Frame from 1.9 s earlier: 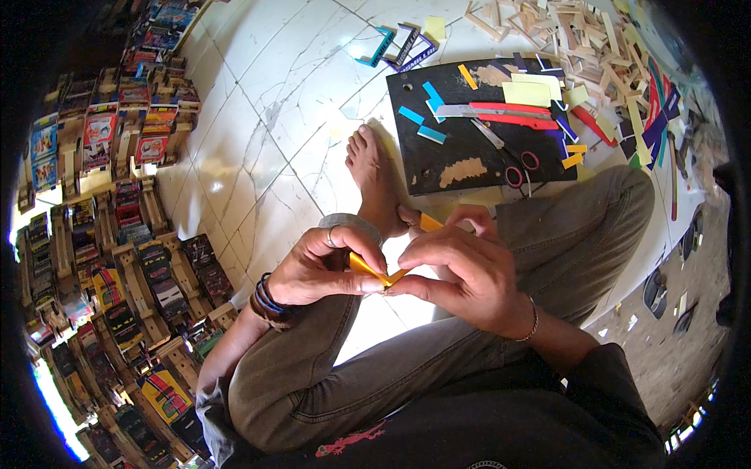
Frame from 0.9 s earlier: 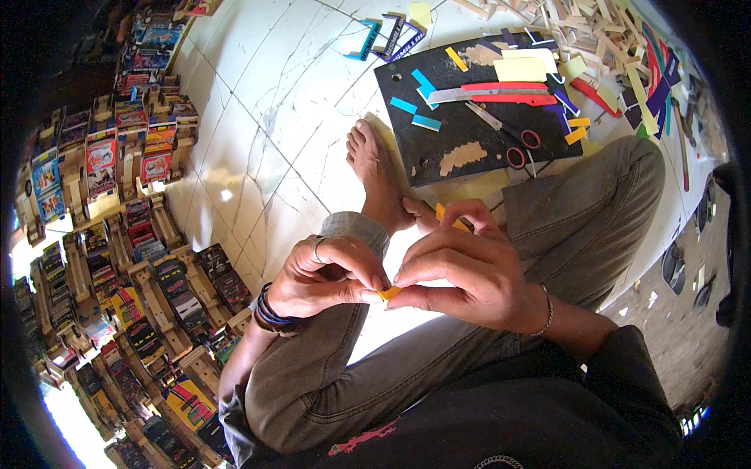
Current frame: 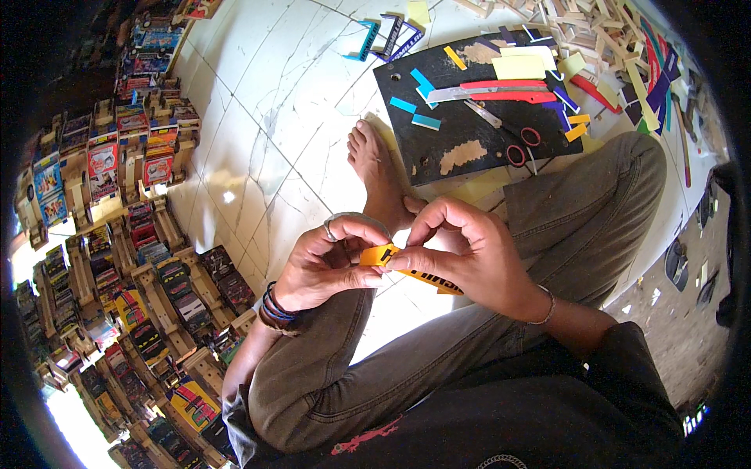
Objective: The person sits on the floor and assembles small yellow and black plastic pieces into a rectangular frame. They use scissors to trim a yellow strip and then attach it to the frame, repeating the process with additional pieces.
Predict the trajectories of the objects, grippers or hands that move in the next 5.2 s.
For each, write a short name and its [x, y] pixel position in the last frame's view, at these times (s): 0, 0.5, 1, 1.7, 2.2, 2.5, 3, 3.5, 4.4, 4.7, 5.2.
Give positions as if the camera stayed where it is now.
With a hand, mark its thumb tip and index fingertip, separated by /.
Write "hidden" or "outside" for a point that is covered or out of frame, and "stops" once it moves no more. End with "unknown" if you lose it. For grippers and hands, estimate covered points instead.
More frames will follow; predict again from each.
yellow U-shaped frame with black lettering: [413, 272] [402, 242] [414, 241] [416, 230] [422, 230] [418, 234] [419, 241] [417, 244] [414, 247] [408, 236] [389, 217]
left hand: [374, 279]/[382, 242] [371, 248]/[377, 218] [381, 249]/[385, 206] [378, 213]/[381, 181] [379, 214]/[384, 192] [376, 213]/[381, 192] [381, 219]/[390, 196] [382, 214]/[391, 199] [384, 217]/[392, 198] [371, 196]/[377, 170] [373, 195]/[365, 163]
right hand: [397, 267]/[414, 245] [409, 248]/[410, 228] [412, 236]/[414, 229] [423, 208]/[413, 207] [421, 211]/[406, 217] [419, 214]/[405, 222] [421, 219]/[407, 222] [421, 223]/[407, 224] [417, 226]/[408, 229] [414, 220]/[409, 217] [398, 210]/[399, 207]

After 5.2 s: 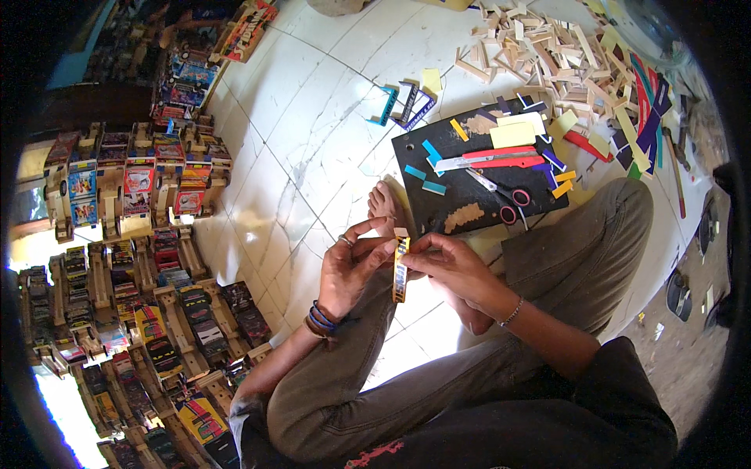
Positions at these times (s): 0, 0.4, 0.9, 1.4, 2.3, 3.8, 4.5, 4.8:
yellow U-shaped frame with black lettering: [400, 267] [370, 224] hidden hidden hidden hidden [368, 156] [368, 156]
left hand: [388, 249]/[382, 221] [372, 207]/[366, 183] [379, 129]/[372, 120] [380, 142]/[382, 142] [375, 153]/[376, 147] [395, 229]/[386, 227] [474, 294]/[473, 276] [479, 289]/[483, 270]
right hand: [408, 262]/[409, 259] [403, 250]/[403, 246] [333, 278]/[336, 264] [241, 298]/[279, 274] [311, 221]/[307, 209] [362, 213]/[342, 193] [629, 118]/[622, 109] [605, 139]/[594, 125]

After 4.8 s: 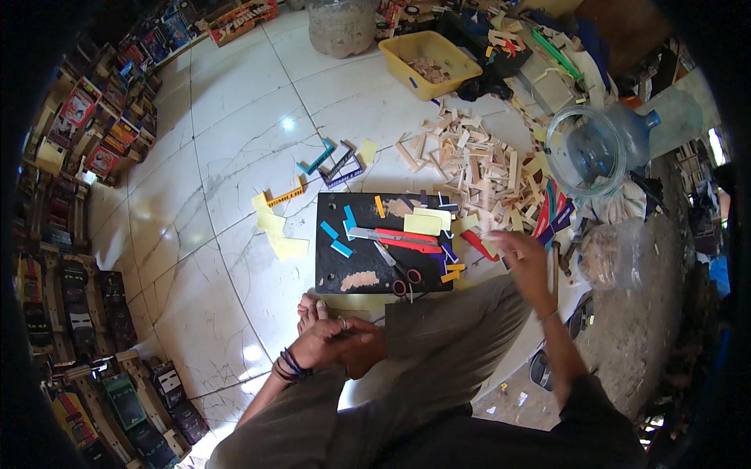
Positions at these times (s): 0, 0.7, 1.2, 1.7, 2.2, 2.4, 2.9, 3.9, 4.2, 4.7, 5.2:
plain wooden U-shaped frame: [490, 234] [376, 261] [358, 254] [353, 260] [351, 262] [351, 249] [353, 254] [346, 256] stops
scissors with black and red handles: [397, 270] [397, 270] [401, 269] [415, 218] stops
red utility knife: [397, 239] [397, 239] [397, 239] [397, 239] [409, 247] [426, 273] [389, 307] [364, 301] [364, 301] [360, 297] [374, 295]
left hand: [360, 344]/[366, 328] [365, 295]/[355, 265] [349, 293]/[348, 263] [345, 299]/[349, 274] [352, 287]/[356, 265] [358, 273]/[358, 259] [358, 287]/[361, 262] [351, 287]/[349, 269] stops
right hand: [500, 244]/[495, 233] [379, 299]/[374, 281] [397, 290]/[408, 265] [413, 231]/[421, 211] [405, 252]/[416, 246] [418, 284]/[427, 276] [394, 326]/[398, 291] [377, 338]/[375, 299] [376, 337]/[376, 297] [375, 337]/[372, 295] [380, 337]/[385, 295]

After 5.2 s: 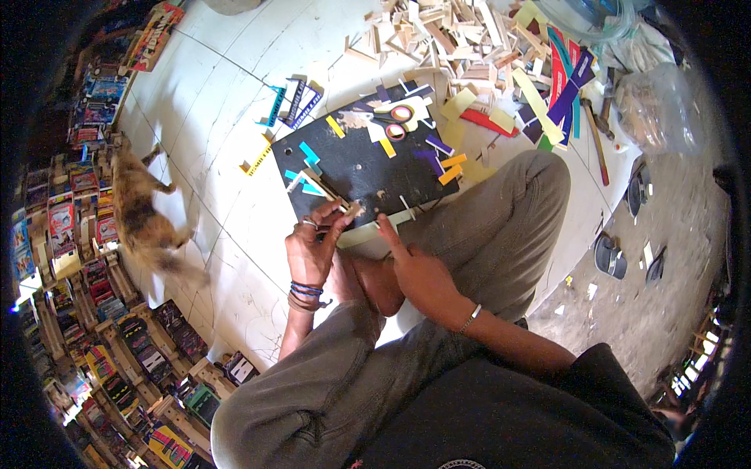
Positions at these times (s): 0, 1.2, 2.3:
red utility knife: [381, 220] [332, 194] [356, 168]
left hand: [347, 221]/[335, 202] [311, 201]/[312, 182] [318, 202]/[318, 191]
right hand: [399, 266]/[387, 219] [367, 216]/[345, 182] [350, 204]/[365, 168]

